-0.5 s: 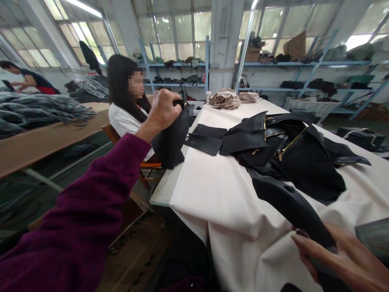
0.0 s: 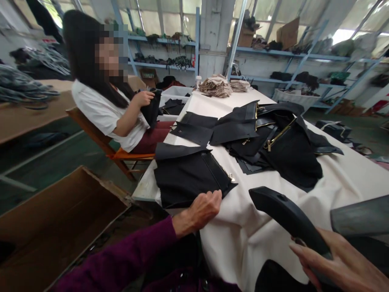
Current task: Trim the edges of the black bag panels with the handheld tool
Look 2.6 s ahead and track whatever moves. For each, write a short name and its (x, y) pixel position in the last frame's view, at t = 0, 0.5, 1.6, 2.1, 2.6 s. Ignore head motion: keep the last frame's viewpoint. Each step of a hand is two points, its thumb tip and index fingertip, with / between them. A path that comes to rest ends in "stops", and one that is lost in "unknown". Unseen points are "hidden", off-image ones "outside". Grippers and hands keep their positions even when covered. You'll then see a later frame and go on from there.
black handheld trimming tool: (269, 208) (255, 216) (241, 184) (233, 178) (225, 172)
black bag panel with zipper: (190, 174) (186, 175) (185, 176) (189, 187) (189, 191)
left hand: (214, 201)/(220, 196) (205, 197)/(213, 193) (204, 198)/(211, 194) (191, 155)/(193, 153) (190, 160)/(200, 160)

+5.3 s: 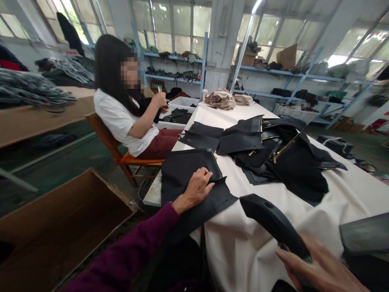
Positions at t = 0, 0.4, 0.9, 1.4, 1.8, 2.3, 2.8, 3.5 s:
black handheld trimming tool: hidden (242, 197) (251, 193) (255, 186) (281, 201) (278, 220) (259, 206) (259, 200)
black bag panel with zipper: (193, 188) (192, 182) (194, 182) (193, 184) (189, 152) (198, 174) (196, 175) (196, 176)
left hand: (213, 185)/(214, 180) (210, 183)/(211, 181) (209, 180)/(212, 182) (203, 189)/(202, 183) (210, 158)/(210, 161) (220, 205)/(221, 208) (219, 207)/(220, 209) (219, 209)/(219, 210)

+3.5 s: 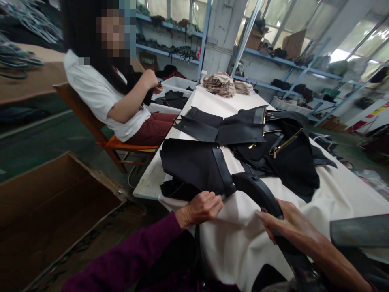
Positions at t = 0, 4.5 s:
black handheld trimming tool: (265, 199) (250, 195)
left hand: (218, 204)/(218, 205) (219, 186)/(220, 190)
right hand: (254, 212)/(265, 222) (248, 208)/(253, 212)

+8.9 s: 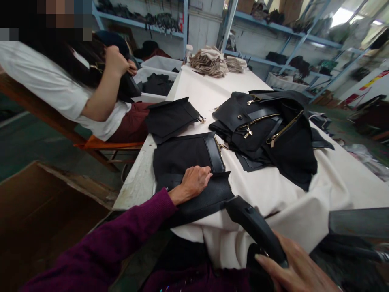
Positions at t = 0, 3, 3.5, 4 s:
black handheld trimming tool: (258, 229) hidden hidden (266, 205)
black bag panel with zipper: (190, 174) hidden (192, 158) (188, 159)

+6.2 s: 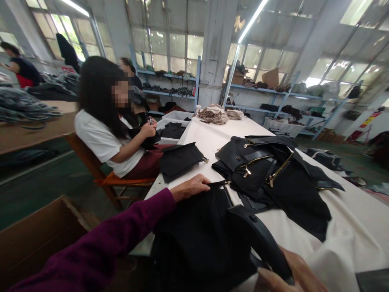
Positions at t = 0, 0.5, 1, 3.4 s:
black handheld trimming tool: hidden (251, 229) (256, 242) outside
black bag panel with zipper: (201, 235) (192, 267) (197, 275) (197, 218)
left hand: (209, 191)/(212, 196) (213, 220)/(221, 217) (213, 228)/(226, 222) (203, 270)/(215, 256)

